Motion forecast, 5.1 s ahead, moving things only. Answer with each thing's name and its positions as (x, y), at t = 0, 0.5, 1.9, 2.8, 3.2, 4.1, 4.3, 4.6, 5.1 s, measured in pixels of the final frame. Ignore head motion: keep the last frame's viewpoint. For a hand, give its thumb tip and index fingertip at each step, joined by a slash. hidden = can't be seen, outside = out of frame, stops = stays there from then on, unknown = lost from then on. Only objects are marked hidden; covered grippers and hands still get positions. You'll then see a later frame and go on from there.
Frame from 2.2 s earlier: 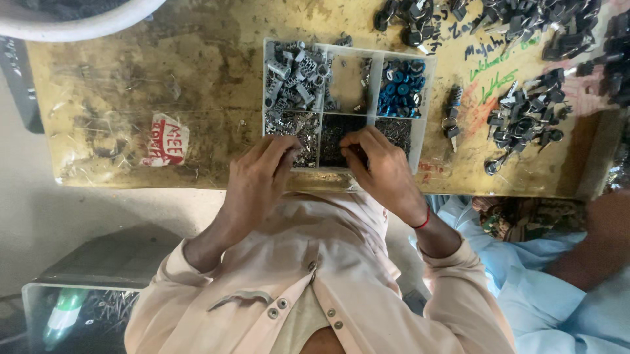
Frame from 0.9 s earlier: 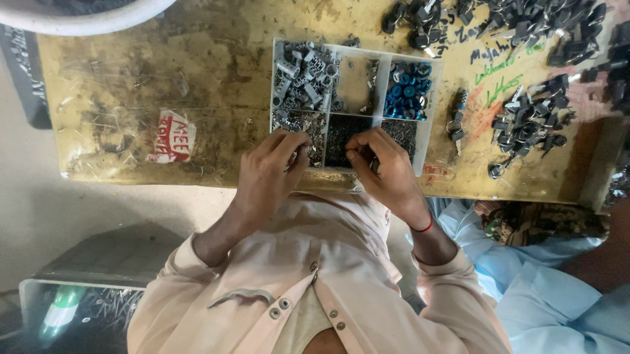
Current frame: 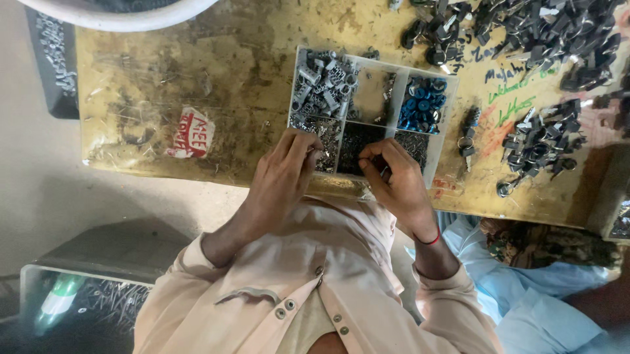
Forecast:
grey lock cylinder: hidden hidden hidden hidden hidden hidden (384, 109) (374, 164) (369, 170)
left hand: (315, 154)/(315, 145) (346, 172)/(349, 146) (357, 173)/(362, 166) (372, 174)/(378, 173) (370, 177)/(373, 175) (351, 173)/(355, 174) (349, 175)/(353, 174) (355, 169)/(359, 166) (359, 171)/(353, 170)
right hand: (365, 163)/(367, 155) (364, 170)/(361, 169) (409, 161)/(414, 157) (384, 183)/(392, 177) (378, 184)/(385, 178) (358, 103)/(366, 91) (385, 107)/(397, 98) (370, 177)/(373, 154) (382, 172)/(370, 156)

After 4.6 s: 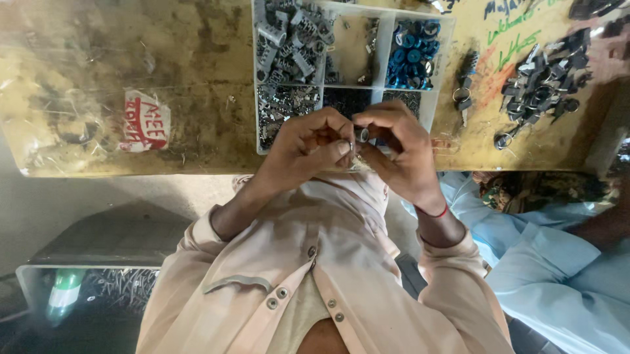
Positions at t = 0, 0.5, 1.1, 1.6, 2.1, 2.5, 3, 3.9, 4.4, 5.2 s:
black-headed keys on a ring with lock cylinder: (465, 90) (465, 90) (465, 90) (465, 90) (465, 90) (465, 90) (465, 90) (465, 90) (465, 90) (397, 143)
grey lock cylinder: (364, 134) (360, 142) (352, 147) (350, 150) (348, 146) (351, 155) (354, 147) (348, 141) hidden hidden
blue lock cap: hidden hidden hidden hidden hidden (420, 50) (417, 65) (353, 143) (360, 145) (371, 153)
left hand: (344, 144)/(349, 139) (348, 145)/(342, 143) (346, 146)/(333, 147) (341, 152)/(331, 153) (340, 153)/(340, 139) (344, 163)/(347, 154) (341, 158)/(357, 147) (336, 162)/(347, 143) (354, 151)/(358, 132) (363, 157)/(369, 139)
right hand: (361, 148)/(363, 122) (374, 142)/(360, 127) (367, 147)/(355, 134) (366, 150)/(356, 140) (365, 136)/(362, 119) (427, 49)/(426, 49) (418, 74)/(427, 45) (366, 142)/(364, 121) (450, 112)/(458, 95) (387, 138)/(423, 136)

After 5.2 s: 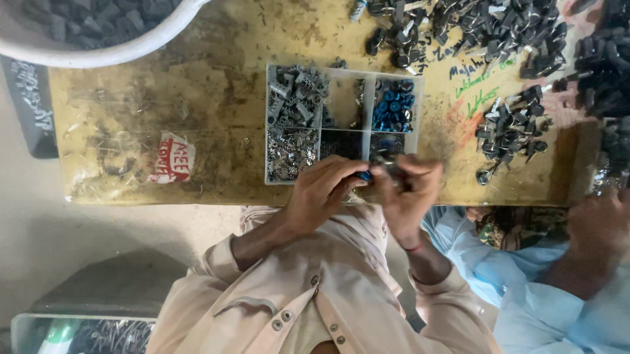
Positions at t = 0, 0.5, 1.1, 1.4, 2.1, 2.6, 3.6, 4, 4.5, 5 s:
black-headed keys on a ring with lock cylinder: (388, 168) (360, 168) hidden hidden hidden hidden hidden hidden hidden hidden
left hand: (359, 181)/(363, 163) (349, 181)/(351, 164) (306, 187)/(297, 174) (299, 171)/(300, 157) (303, 163)/(304, 158) (333, 167)/(339, 154) (347, 176)/(354, 163) (337, 173)/(341, 163) (344, 178)/(347, 171) (336, 181)/(336, 170)
right hand: (380, 166)/(410, 162) (357, 181)/(373, 169) (365, 149)/(366, 129) (346, 165)/(351, 156) (355, 160)/(356, 154) (362, 166)/(360, 166) (362, 174)/(357, 176) (360, 169)/(359, 159) (356, 174)/(362, 167) (361, 169)/(368, 160)

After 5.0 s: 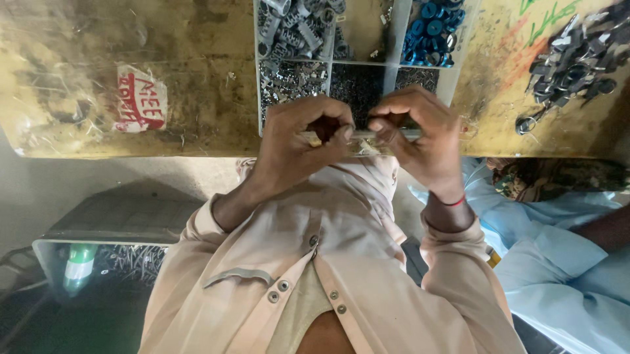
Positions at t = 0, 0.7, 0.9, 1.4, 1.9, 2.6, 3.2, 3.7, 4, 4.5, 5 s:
grey lock cylinder: hidden hidden hidden hidden hidden (360, 120) (361, 131) (367, 122) (360, 132) (362, 131) (363, 123)
blue lock cap: hidden hidden hidden hidden hidden hidden hidden hidden hidden (424, 60) (381, 123)
left hand: (344, 137)/(345, 125) (360, 125)/(363, 114) (353, 129)/(357, 119) (351, 137)/(353, 131) (341, 129)/(341, 130) (347, 123)/(336, 124) (351, 131)/(341, 129) (361, 148)/(356, 119) (351, 137)/(350, 131) (348, 138)/(347, 132) (349, 154)/(360, 136)
right hand: (376, 120)/(385, 110) (374, 130)/(382, 118) (370, 135)/(377, 125) (368, 136)/(366, 130) (358, 37)/(367, 24) (372, 116)/(362, 103) (384, 133)/(367, 119) (369, 123)/(379, 116) (400, 71)/(400, 61) (428, 70)/(441, 63) (388, 130)/(389, 113)

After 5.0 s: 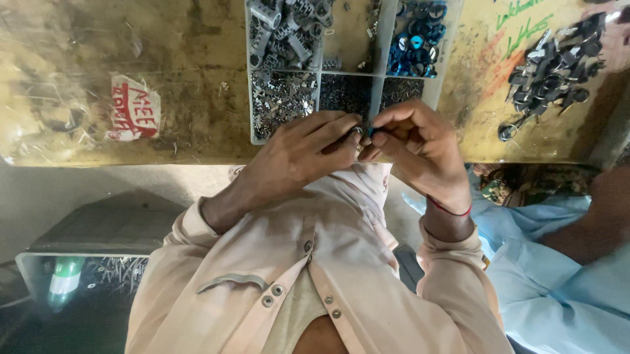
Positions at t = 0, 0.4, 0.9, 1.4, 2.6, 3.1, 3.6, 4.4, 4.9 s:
grey lock cylinder: (356, 132) (356, 130) hidden hidden hidden hidden hidden hidden (552, 60)
blue lock cap: (373, 132) (363, 131) (351, 130) (338, 128) (353, 130) (356, 145) (364, 165) (373, 153) (540, 79)
black-headed keys on a ring: hidden hidden hidden (468, 37) (459, 112) (376, 148) (383, 148) (394, 148) (526, 90)
left hand: (343, 161)/(353, 144) (340, 163)/(354, 143) (347, 151)/(356, 128) (330, 136)/(339, 115) (342, 137)/(357, 118) (343, 151)/(358, 130) (342, 169)/(363, 154) (361, 159)/(380, 133) (359, 134)/(357, 82)
right hand: (380, 138)/(380, 122) (371, 131)/(375, 123) (360, 145)/(356, 116) (521, 68)/(535, 43) (477, 102)/(486, 89) (382, 148)/(390, 138) (389, 171)/(377, 127) (400, 146)/(407, 113) (490, 95)/(518, 61)

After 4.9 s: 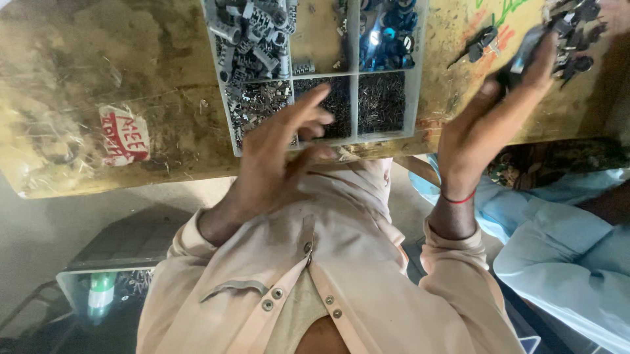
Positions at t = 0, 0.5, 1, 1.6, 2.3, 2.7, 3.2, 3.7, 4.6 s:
left hand: (341, 141)/(329, 91) (270, 130)/(266, 122) (275, 140)/(275, 131) (319, 141)/(320, 133) (320, 144)/(319, 124) (321, 154)/(320, 142) (323, 152)/(323, 142) (327, 141)/(331, 134) (323, 161)/(324, 151)
right hand: (471, 86)/(493, 49) (325, 126)/(322, 113) (333, 124)/(332, 127) (341, 138)/(336, 146) (335, 135)/(339, 136) (340, 136)/(339, 129) (389, 113)/(392, 100) (344, 146)/(351, 137) (334, 153)/(337, 149)

